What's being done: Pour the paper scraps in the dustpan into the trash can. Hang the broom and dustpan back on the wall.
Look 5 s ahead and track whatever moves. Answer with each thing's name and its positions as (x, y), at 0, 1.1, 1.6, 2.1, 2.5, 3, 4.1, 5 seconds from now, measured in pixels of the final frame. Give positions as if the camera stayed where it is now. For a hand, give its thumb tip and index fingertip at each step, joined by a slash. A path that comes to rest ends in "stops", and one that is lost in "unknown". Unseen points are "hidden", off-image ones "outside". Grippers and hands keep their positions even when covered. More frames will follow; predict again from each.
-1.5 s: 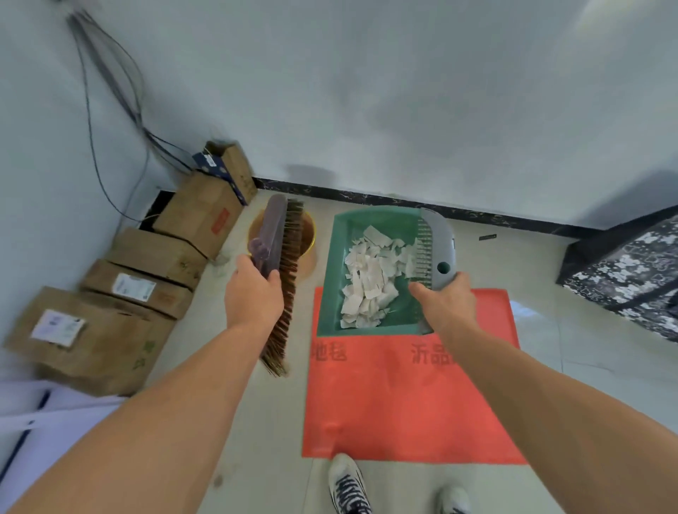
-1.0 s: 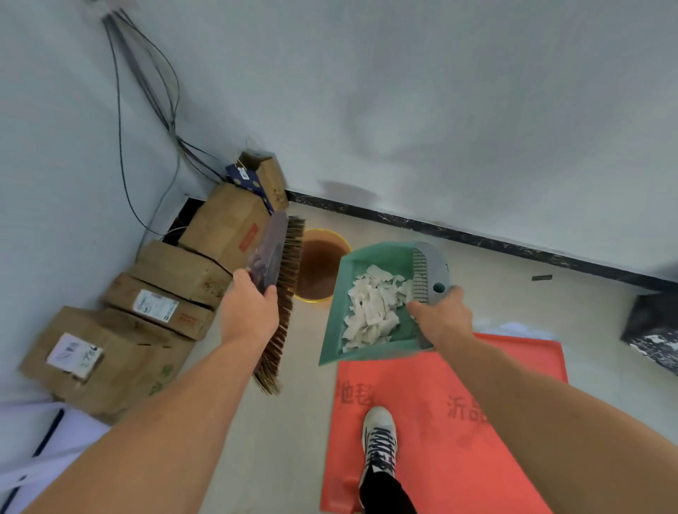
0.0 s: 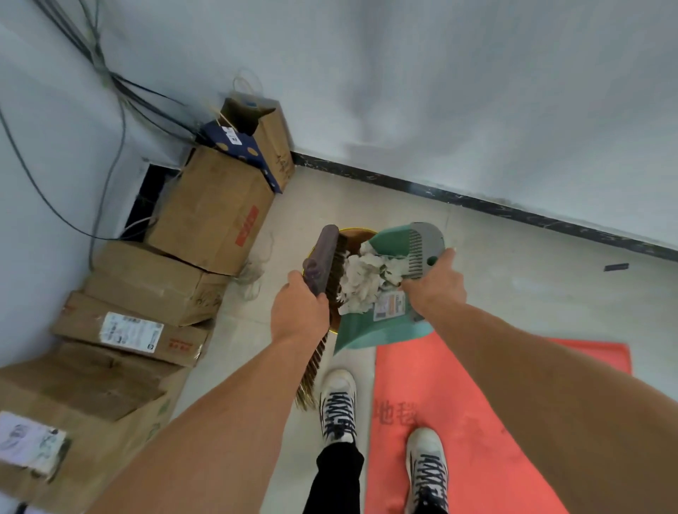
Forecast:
broom head with brown bristles: (323, 286) (313, 270) (312, 265) (344, 210) hidden hidden hidden hidden
green dustpan: (390, 291) (371, 287) (371, 294) (405, 277) (627, 177) hidden hidden hidden
white paper scraps: (367, 280) (336, 261) (353, 278) (395, 322) (555, 485) hidden hidden hidden
left hand: (319, 290)/(303, 285) (306, 277)/(293, 270) (307, 274)/(293, 267) (326, 234)/(306, 220) unknown
right hand: (409, 279)/(439, 258) (384, 276)/(409, 244) (385, 282)/(407, 254) (460, 263)/(497, 226) outside unknown

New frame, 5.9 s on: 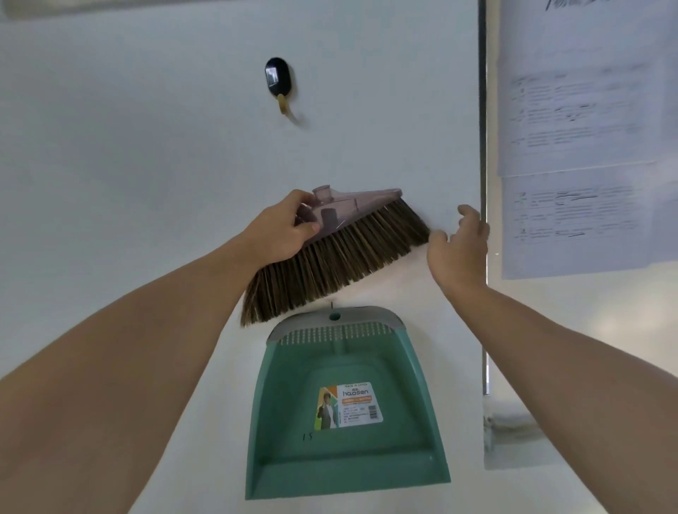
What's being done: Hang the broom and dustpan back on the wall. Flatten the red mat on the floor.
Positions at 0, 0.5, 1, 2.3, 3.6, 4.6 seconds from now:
broom head with brown bristles: (328, 244) (338, 269) (345, 272) (325, 291) hidden hidden
left hand: (318, 221)/(318, 201) (330, 242)/(332, 225) (329, 250)/(324, 227) (260, 305)/(237, 251) unknown
right hand: (443, 229)/(460, 203) (386, 242)/(389, 225) (381, 253)/(391, 231) (359, 302)/(373, 252) unknown

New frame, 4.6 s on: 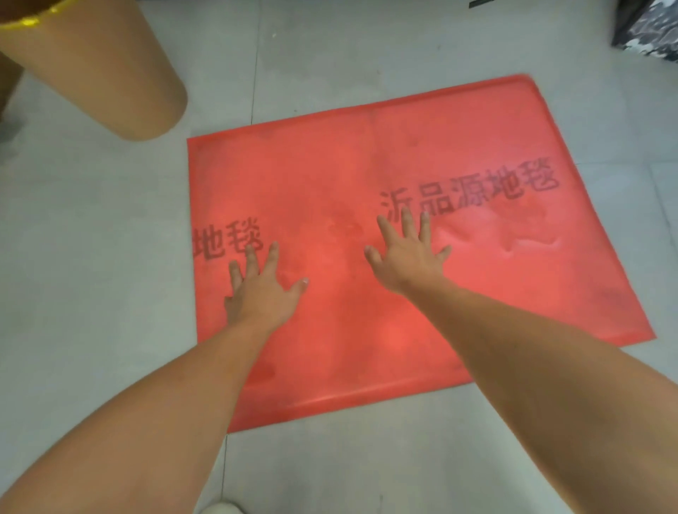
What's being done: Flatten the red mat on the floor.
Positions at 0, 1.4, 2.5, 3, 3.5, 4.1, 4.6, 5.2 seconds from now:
red floor mat: (387, 238) (443, 321) (434, 316) stops
left hand: (304, 276)/(272, 239) (360, 413)/(338, 346) (359, 405)/(337, 340) (359, 406)/(338, 340) (361, 414)/(339, 348) (360, 413)/(339, 346) (361, 412)/(339, 346) (348, 330)/(324, 271)
right hand: (368, 246)/(381, 213) (426, 385)/(441, 338) (425, 383)/(449, 342) (416, 376)/(449, 339) (418, 384)/(450, 346) (417, 383)/(449, 345) (417, 381)/(448, 343) (390, 292)/(409, 260)

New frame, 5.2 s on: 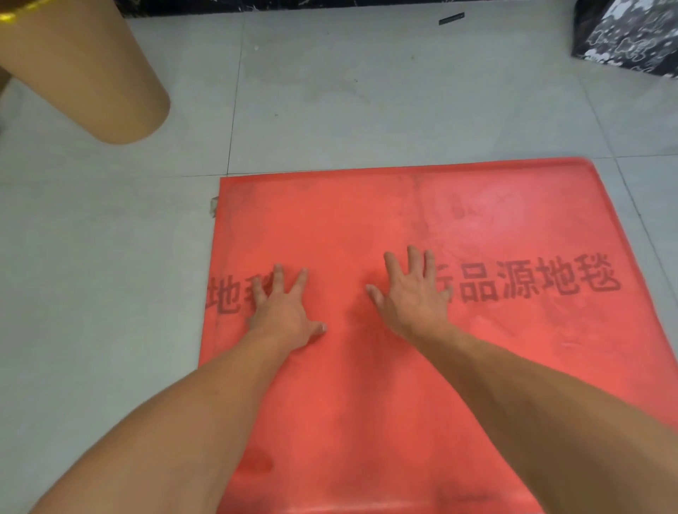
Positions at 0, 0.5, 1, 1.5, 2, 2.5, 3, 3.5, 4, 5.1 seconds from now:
left hand: (328, 326)/(303, 266) (325, 328)/(305, 266) (325, 324)/(306, 263) (310, 210)/(298, 191) (327, 194)/(315, 170) (328, 202)/(312, 169) (291, 196)/(275, 172) (334, 191)/(324, 168) (274, 189)/(260, 169) (307, 229)/(287, 175)
right hand: (369, 284)/(389, 252) (333, 234)/(347, 190) (335, 235)/(348, 191) (333, 236)/(346, 192) (332, 235)/(346, 193) (334, 235)/(347, 191) (335, 236)/(348, 193) (333, 236)/(348, 193) (333, 235)/(348, 193) (319, 193)/(336, 166)

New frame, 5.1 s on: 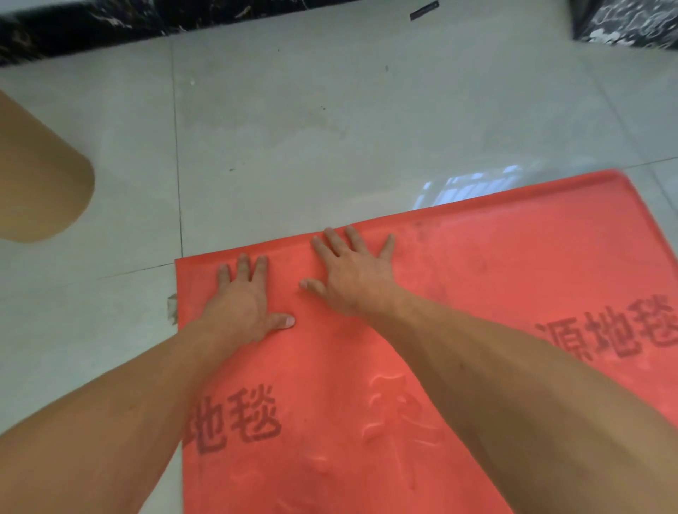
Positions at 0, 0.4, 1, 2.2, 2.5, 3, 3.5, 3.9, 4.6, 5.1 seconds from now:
left hand: (294, 318)/(257, 251) (293, 315)/(256, 251) (293, 316)/(257, 252) (292, 316)/(256, 251) (291, 316)/(255, 252) (294, 311)/(257, 248) (262, 356)/(193, 309) (243, 411)/(189, 368) (316, 367)/(269, 318) (314, 379)/(274, 330)
right hand: (302, 276)/(316, 232) (385, 246)/(391, 212) (485, 222)/(488, 190) (567, 189)/(604, 175) (531, 198)/(560, 171) (300, 322)/(303, 277) (299, 320)/(301, 273) (300, 319)/(301, 273) (373, 315)/(373, 266) (516, 280)/(535, 239)

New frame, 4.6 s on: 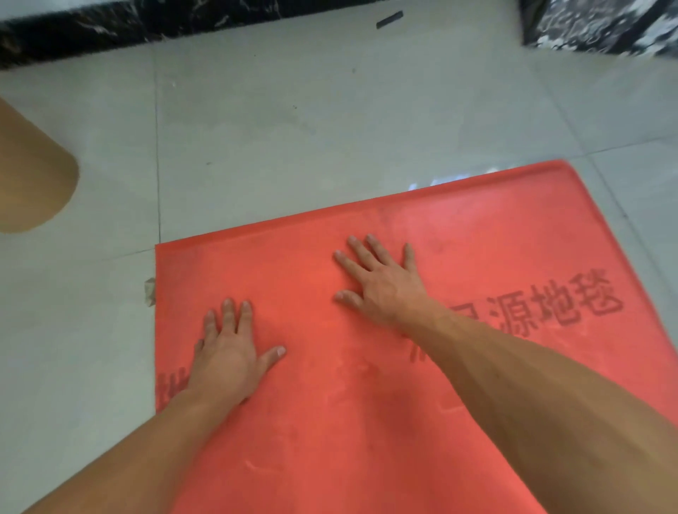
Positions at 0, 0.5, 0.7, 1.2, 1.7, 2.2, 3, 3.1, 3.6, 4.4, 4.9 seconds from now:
left hand: (283, 340)/(240, 297) (282, 352)/(247, 310) (273, 352)/(244, 305) (278, 344)/(237, 300) (283, 342)/(241, 297) (288, 346)/(258, 300) (256, 416)/(219, 365) (240, 378)/(187, 343) (215, 449)/(167, 412) (205, 332)/(163, 310) (216, 438)/(166, 404)
right hand: (335, 290)/(337, 247) (467, 257)/(485, 220) (506, 252)/(536, 219) (536, 253)/(583, 229) (310, 411)/(313, 349) (350, 402)/(355, 340) stops

